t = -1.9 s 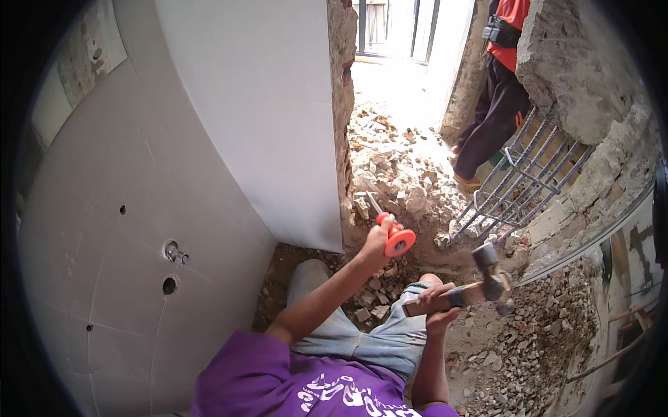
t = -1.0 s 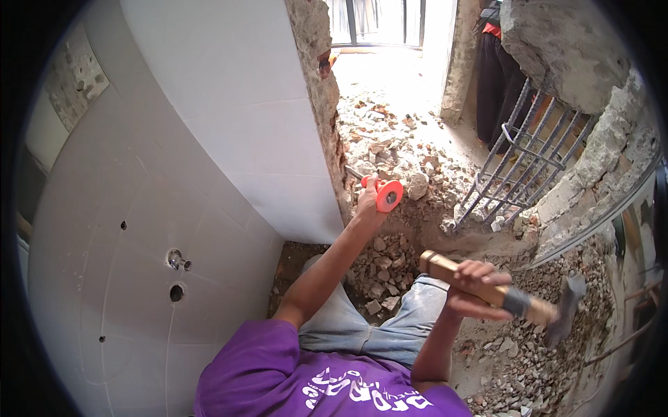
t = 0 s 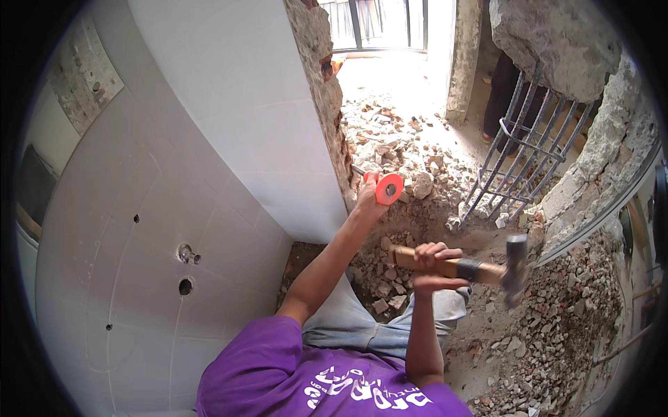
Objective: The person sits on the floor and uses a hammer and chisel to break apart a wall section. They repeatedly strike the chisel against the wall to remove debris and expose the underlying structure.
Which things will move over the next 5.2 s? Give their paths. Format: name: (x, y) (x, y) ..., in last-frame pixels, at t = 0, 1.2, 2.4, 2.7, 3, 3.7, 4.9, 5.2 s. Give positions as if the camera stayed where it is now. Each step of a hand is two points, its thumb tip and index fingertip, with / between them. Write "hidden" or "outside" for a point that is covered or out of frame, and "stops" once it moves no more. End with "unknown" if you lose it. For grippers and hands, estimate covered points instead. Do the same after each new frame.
chisel with orange hand guard: (378, 183) (355, 241) (356, 234) (359, 233) (363, 257) (363, 239) (368, 256) (365, 235)
ball-peen hammer with wooden handle: (467, 269) (412, 298) (383, 350) (373, 292) (388, 307) (377, 280) (400, 294) (405, 296)
left hand: (376, 169)/(379, 172) (351, 225)/(358, 229) (350, 218)/(356, 222) (355, 220)/(360, 223) (360, 243)/(366, 247) (357, 225)/(361, 230) (373, 251)/(375, 258) (359, 220)/(365, 223)
right hand: (457, 275)/(428, 253) (407, 320)/(401, 313) (359, 330)/(368, 322) (368, 304)/(373, 299) (374, 319)/(377, 314) (371, 301)/(378, 299) (393, 311)/(386, 309) (396, 314)/(390, 310)

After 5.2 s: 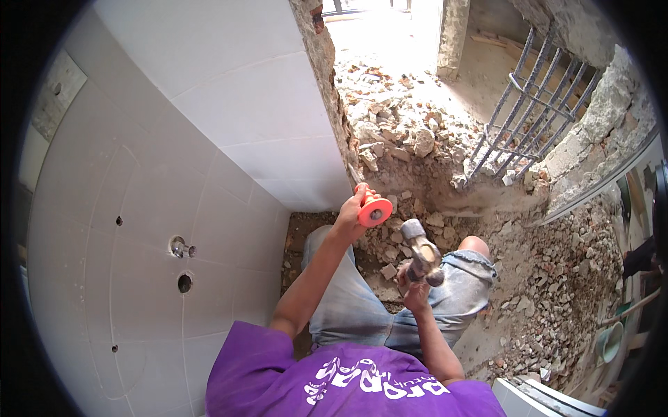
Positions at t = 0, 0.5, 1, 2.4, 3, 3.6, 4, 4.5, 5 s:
chisel with orange hand guard: (368, 200) (370, 182) (368, 180) (375, 176) (372, 177) (383, 172) stops
ball-peen hammer with wooden handle: (419, 263) (382, 229) (396, 225) (401, 222) (404, 216) (487, 263) (485, 246) (428, 236) (574, 253)
left hand: (361, 185)/(368, 187) (362, 169)/(372, 175) (364, 168)/(373, 174) (364, 164)/(377, 168) (365, 161)/(377, 167) (373, 156)/(382, 164) (372, 156)/(380, 165) (366, 157)/(378, 158) (373, 156)/(376, 162)
right hand: (412, 282)/(403, 278) (384, 252)/(384, 253) (397, 243)/(389, 254) (408, 261)/(402, 254) (407, 237)/(395, 250) (484, 279)/(451, 243) (489, 266)/(454, 245) (435, 241)/(414, 252) (578, 283)/(549, 231)

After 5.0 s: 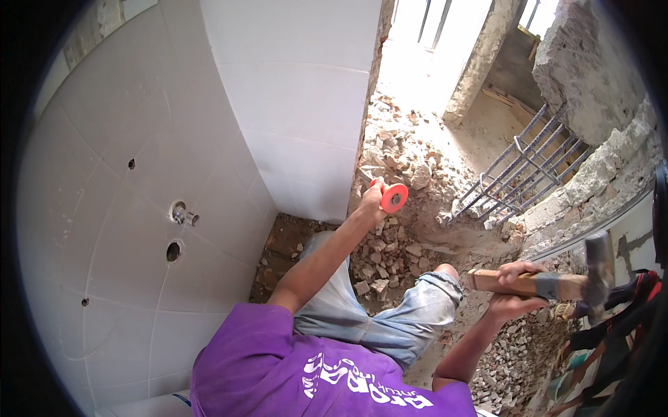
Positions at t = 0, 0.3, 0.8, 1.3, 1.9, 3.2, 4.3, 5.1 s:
chisel with orange hand guard: (383, 191) (393, 184) (391, 183) (387, 183) (381, 185) (389, 178) (378, 177) (384, 191)
ball-peen hammer with wooden handle: (543, 285) (410, 233) (515, 287) (527, 272) (514, 270) (407, 222) (482, 290) (459, 271)
left hand: (379, 178)/(381, 184) (382, 170)/(389, 175) (381, 170)/(388, 176) (379, 171)/(385, 177) (373, 171)/(379, 177) (381, 162)/(392, 166) (371, 165)/(383, 167) (382, 179)/(388, 185)
right hand: (545, 308)/(524, 266) (432, 250)/(409, 246) (513, 307)/(493, 265) (525, 296)/(502, 255) (512, 296)/(490, 254) (410, 231)/(398, 245) (467, 290)/(453, 254) (465, 285)/(438, 273)

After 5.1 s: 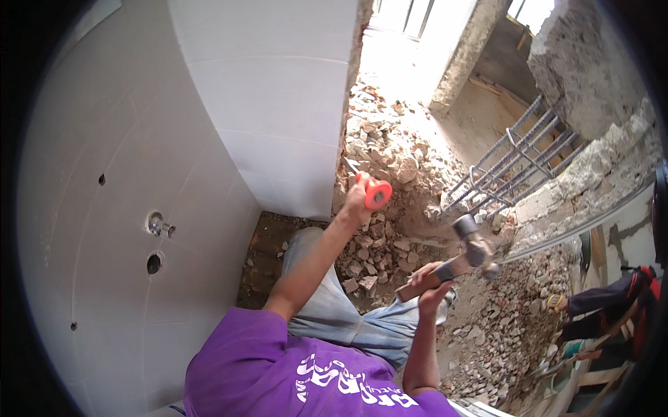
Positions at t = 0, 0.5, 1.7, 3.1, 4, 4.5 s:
chisel with orange hand guard: (368, 187) (363, 164) (389, 197) (338, 252) (348, 303) (337, 292)
ball-peen hammer with wooden handle: (449, 271) (386, 207) (420, 296) (414, 312) (439, 313) (444, 321)
left hand: (366, 175)/(372, 180) (360, 154)/(369, 153) (394, 192)/(392, 201) (341, 246)/(344, 251) (353, 286)/(355, 292) (344, 282)/(343, 285)
right hand: (456, 285)/(428, 272) (400, 232)/(388, 236) (427, 306)/(400, 307) (411, 324)/(391, 321) (423, 319)/(418, 325) (436, 324)/(438, 330)

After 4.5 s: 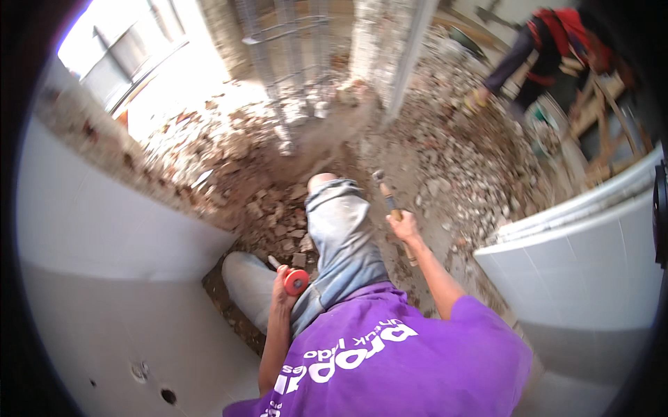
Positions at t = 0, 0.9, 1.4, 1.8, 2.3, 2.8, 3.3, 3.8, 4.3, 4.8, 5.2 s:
chisel with orange hand guard: (290, 277) (88, 191) (97, 196) (97, 191) (102, 179) (109, 176) (107, 146) (110, 139) (114, 132) (114, 126) (104, 134)
ball-peen hammer with wooden handle: (392, 208) (427, 231) (367, 209) (313, 190) (282, 173) (352, 249) (388, 250) (393, 244) (398, 249) (349, 339) (349, 339)
left hand: (286, 266)/(288, 268) (79, 182)/(70, 180) (89, 188)/(88, 174) (91, 186)/(94, 171) (99, 170)/(99, 157) (111, 161)/(106, 167) (110, 131)/(101, 135) (111, 135)/(110, 124) (119, 131)/(113, 119) (116, 117)/(109, 113) (107, 136)/(102, 126)
right hand: (389, 217)/(398, 219) (400, 270)/(409, 265) (389, 276)/(397, 269) (389, 223)/(393, 225) (373, 199)/(379, 201) (395, 254)/(406, 249) (390, 275)/(395, 272) (387, 275)/(397, 270) (391, 273)/(400, 265) (414, 278)/(419, 275) (391, 287)/(401, 277)

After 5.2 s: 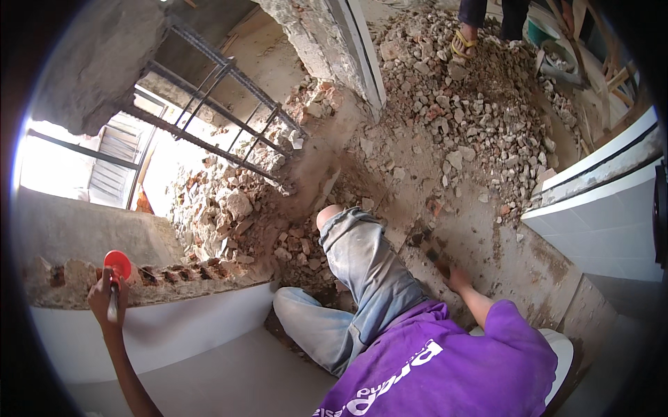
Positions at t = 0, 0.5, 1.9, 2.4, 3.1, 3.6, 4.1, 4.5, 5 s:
chisel with orange hand guard: (115, 279) (116, 289) (96, 222) (94, 253) (92, 232) hidden hidden hidden hidden
left hand: (118, 280)/(110, 275) (116, 291)/(106, 277) (93, 231)/(92, 224) (93, 253)/(90, 245) (90, 238)/(89, 230) (95, 251)/(92, 242) (95, 260)/(92, 250) stops
right hand: (443, 279)/(452, 265) (449, 275)/(458, 260) (541, 267)/(549, 266) (535, 269)/(543, 270) (541, 255)/(547, 258) (535, 259)/(542, 262) (534, 265)/(541, 265) (535, 265)/(541, 267) (538, 257)/(544, 260)

